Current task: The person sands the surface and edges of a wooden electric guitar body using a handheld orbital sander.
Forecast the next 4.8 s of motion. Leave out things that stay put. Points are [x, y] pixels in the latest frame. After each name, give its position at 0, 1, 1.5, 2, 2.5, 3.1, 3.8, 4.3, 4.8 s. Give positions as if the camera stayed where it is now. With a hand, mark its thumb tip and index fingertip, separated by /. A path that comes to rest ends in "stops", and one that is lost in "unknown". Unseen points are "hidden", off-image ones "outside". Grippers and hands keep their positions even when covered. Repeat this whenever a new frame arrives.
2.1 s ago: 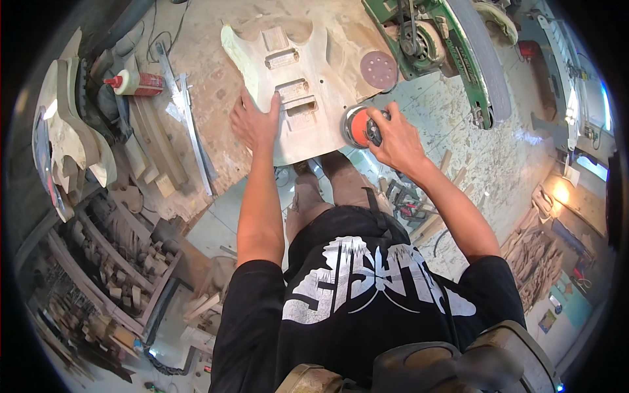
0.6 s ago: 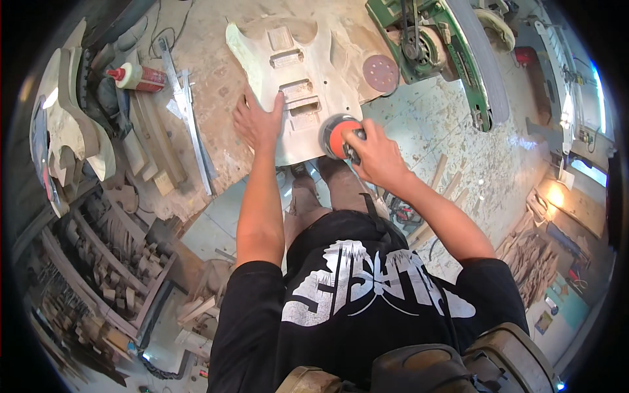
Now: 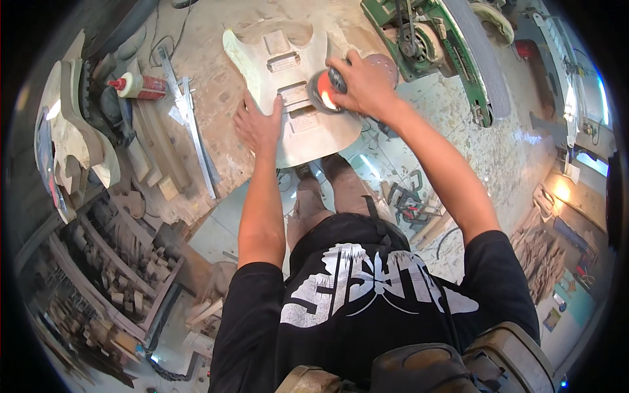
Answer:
orange and black orbital sander: [329, 88] [335, 87] [341, 91] [367, 137] [368, 143] [367, 138] [371, 135] stops
right hand: [341, 93]/[332, 64] [347, 94]/[333, 63] [353, 98]/[344, 69] [376, 154]/[372, 131] [377, 161]/[373, 138] [378, 157]/[376, 133] [381, 152]/[377, 126] stops

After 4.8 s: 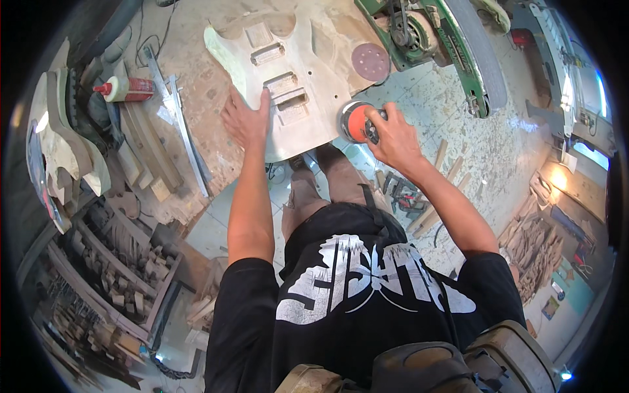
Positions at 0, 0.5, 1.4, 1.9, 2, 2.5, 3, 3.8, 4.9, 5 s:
orange and black orbital sander: [360, 123] [359, 121] [373, 121] [358, 109] [364, 107] [363, 96] [360, 88] [336, 77] [322, 103] [327, 119]
right hand: [371, 141]/[367, 112] [370, 139]/[368, 111] [383, 137]/[385, 108] [369, 124]/[364, 94] [374, 121]/[371, 91] [370, 106]/[366, 75] [367, 99]/[364, 68] [350, 82]/[344, 52] [339, 113]/[319, 91] [346, 134]/[327, 116]

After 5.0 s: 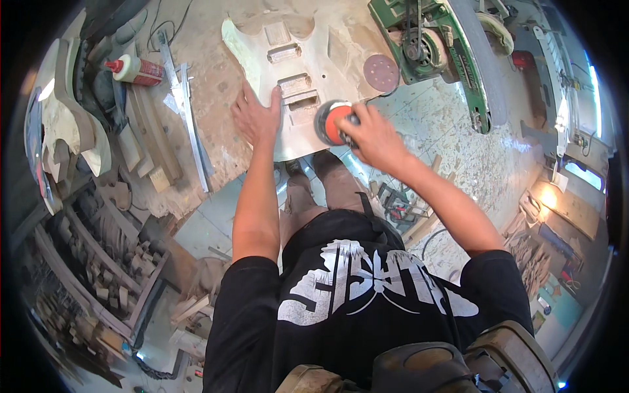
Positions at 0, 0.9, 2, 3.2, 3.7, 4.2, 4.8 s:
orange and black orbital sander: [337, 124] [345, 121] [402, 166] [382, 148] [338, 123] [330, 65] [331, 78]
wooden guitar body with routed cavities: [296, 87] [295, 89] [284, 87] [282, 107] [287, 109] [294, 110] [295, 108]
left hand: [278, 90]/[242, 82] [278, 90]/[241, 82] [276, 94]/[232, 84] [269, 127]/[240, 86] [247, 96]/[227, 94] [251, 95]/[229, 94] [252, 93]/[231, 92]
right hand: [354, 140]/[338, 121] [357, 133]/[344, 111] [402, 176]/[410, 152] [389, 164]/[392, 136] [349, 141]/[341, 109] [341, 75]/[335, 46] [341, 85]/[335, 55]

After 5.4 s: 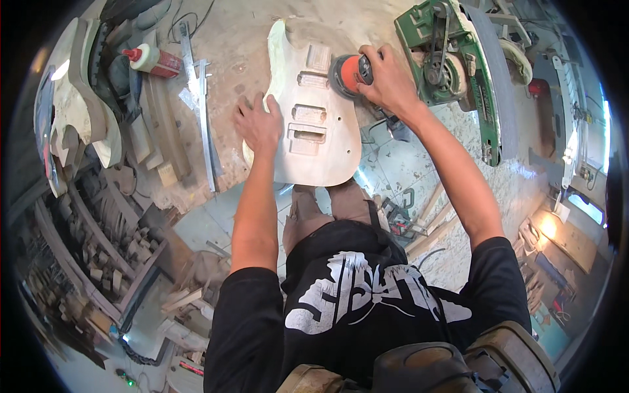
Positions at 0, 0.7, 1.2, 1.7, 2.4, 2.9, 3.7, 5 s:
orange and black orbital sander: [352, 75] [337, 105] [334, 100] [339, 88] [357, 92] [368, 102] [366, 102] [370, 86]
right hand: [358, 87]/[358, 55] [350, 112]/[341, 81] [346, 106]/[341, 75] [350, 96]/[348, 64] [367, 103]/[366, 73] [375, 113]/[373, 83] [373, 110]/[373, 82] [376, 95]/[379, 65]

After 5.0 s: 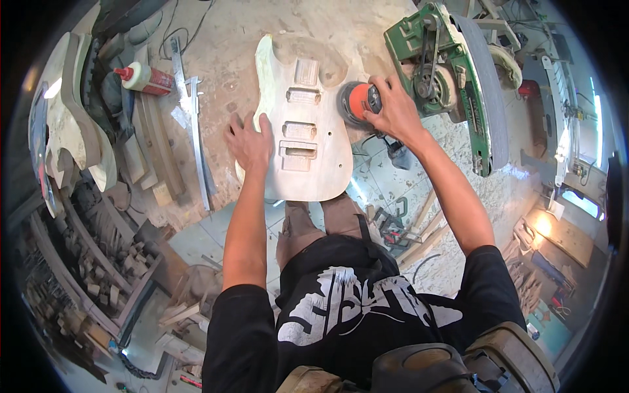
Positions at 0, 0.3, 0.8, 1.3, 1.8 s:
orange and black orbital sander: [361, 102] [361, 100] [362, 99] [366, 100] [370, 85]
right hand: [367, 110]/[369, 80] [369, 108]/[372, 79] [371, 107]/[375, 77] [372, 107]/[376, 78] [377, 92]/[382, 63]

